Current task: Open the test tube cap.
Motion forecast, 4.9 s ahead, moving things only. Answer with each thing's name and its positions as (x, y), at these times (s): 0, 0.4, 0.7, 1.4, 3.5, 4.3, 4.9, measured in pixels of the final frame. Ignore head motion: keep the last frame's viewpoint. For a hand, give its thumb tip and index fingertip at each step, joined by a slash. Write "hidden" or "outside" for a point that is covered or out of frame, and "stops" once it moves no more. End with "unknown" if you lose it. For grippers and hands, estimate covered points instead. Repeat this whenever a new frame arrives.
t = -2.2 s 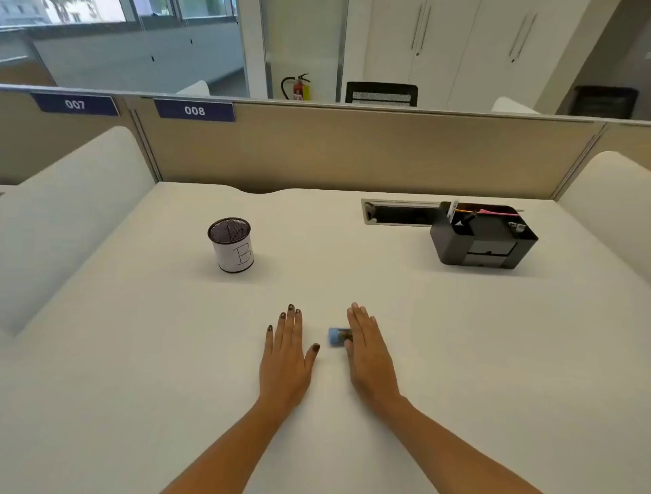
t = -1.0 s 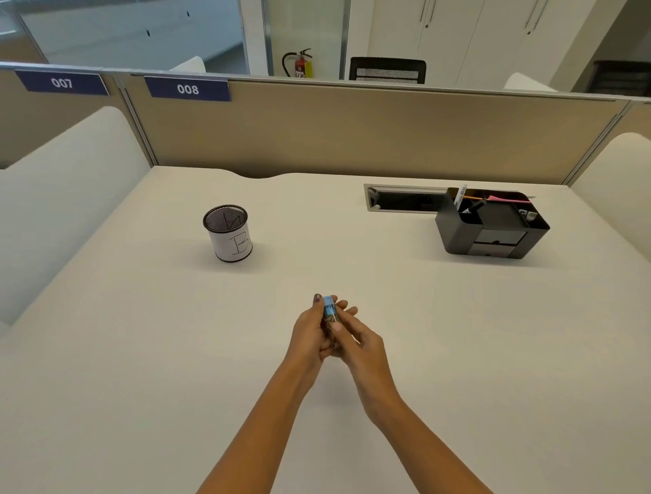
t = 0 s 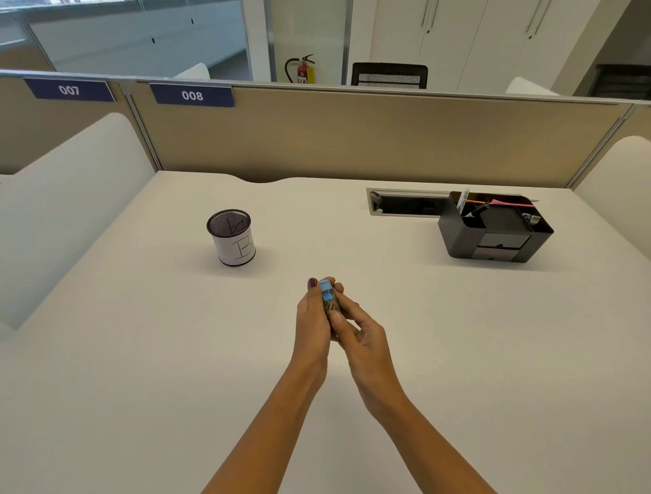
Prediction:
clear plastic test tube: (332, 305) (344, 305) (343, 301) (347, 293) (350, 277) (352, 273) (372, 276)
blue test tube cap: (325, 287) (335, 280) (334, 277) (339, 268) (338, 245) (338, 234) (319, 241)
left hand: (315, 278)/(338, 278) (330, 278)/(350, 278) (326, 270)/(354, 281) (332, 267)/(351, 260) (333, 244)/(356, 246) (330, 230)/(351, 220) (309, 235)/(332, 227)
right hand: (333, 313)/(331, 287) (332, 313)/(341, 284) (331, 312)/(343, 280) (335, 301)/(346, 276) (329, 284)/(342, 261) (332, 282)/(346, 258) (356, 281)/(372, 256)

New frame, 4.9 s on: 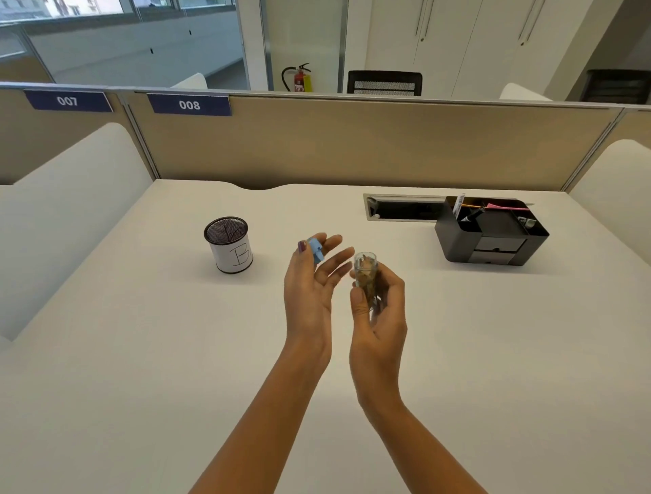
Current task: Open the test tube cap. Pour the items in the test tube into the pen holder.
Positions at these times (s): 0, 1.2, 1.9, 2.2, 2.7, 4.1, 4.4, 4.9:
clear plastic test tube: (368, 282) (362, 284) (273, 225) (259, 213) (243, 214) (238, 210) (265, 205) (332, 246)
blue test tube cap: (315, 249) (338, 351) stops
left hand: (305, 243)/(328, 234) (335, 351)/(319, 320) (251, 279)/(207, 263) (244, 265)/(200, 249) (243, 257)/(213, 237) (242, 260)/(213, 242) (237, 263)/(204, 245) (286, 313)/(287, 297)
right hand: (352, 288)/(368, 263) (356, 293)/(361, 277) (276, 229)/(280, 223) (259, 215)/(259, 207) (244, 216)/(258, 204) (240, 210)/(250, 191) (270, 203)/(285, 194) (341, 247)/(342, 246)

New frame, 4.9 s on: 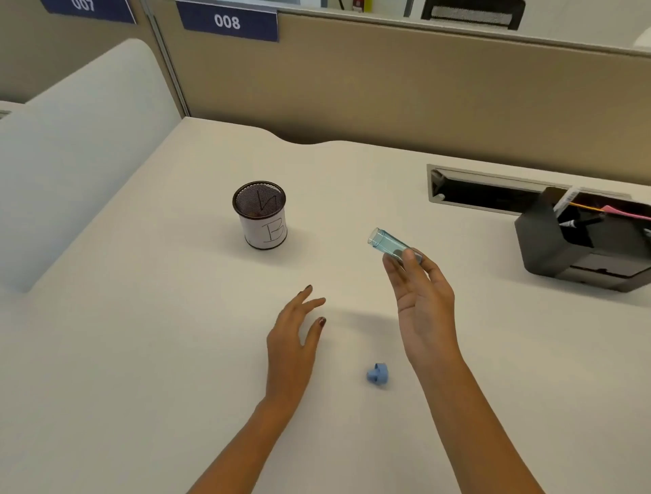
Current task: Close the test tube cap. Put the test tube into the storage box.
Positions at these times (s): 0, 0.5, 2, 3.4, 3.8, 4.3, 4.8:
clear plastic test tube: (395, 247) (437, 332) (430, 380) (404, 393) (411, 382) (446, 347) (609, 297)
blue test tube cap: (378, 374) (377, 370) (399, 346) (403, 350) (407, 341) (424, 317) (610, 270)
left hand: (322, 318)/(325, 299) (388, 384)/(382, 348) (404, 353)/(412, 349) (395, 353)/(414, 350) (406, 353)/(413, 339) (424, 335)/(427, 315) (524, 275)/(512, 248)
right hand: (409, 254)/(407, 248) (454, 343)/(445, 334) (423, 389)/(449, 386) (368, 440)/(403, 344) (380, 415)/(415, 332) (455, 366)/(463, 348) (611, 319)/(616, 310)

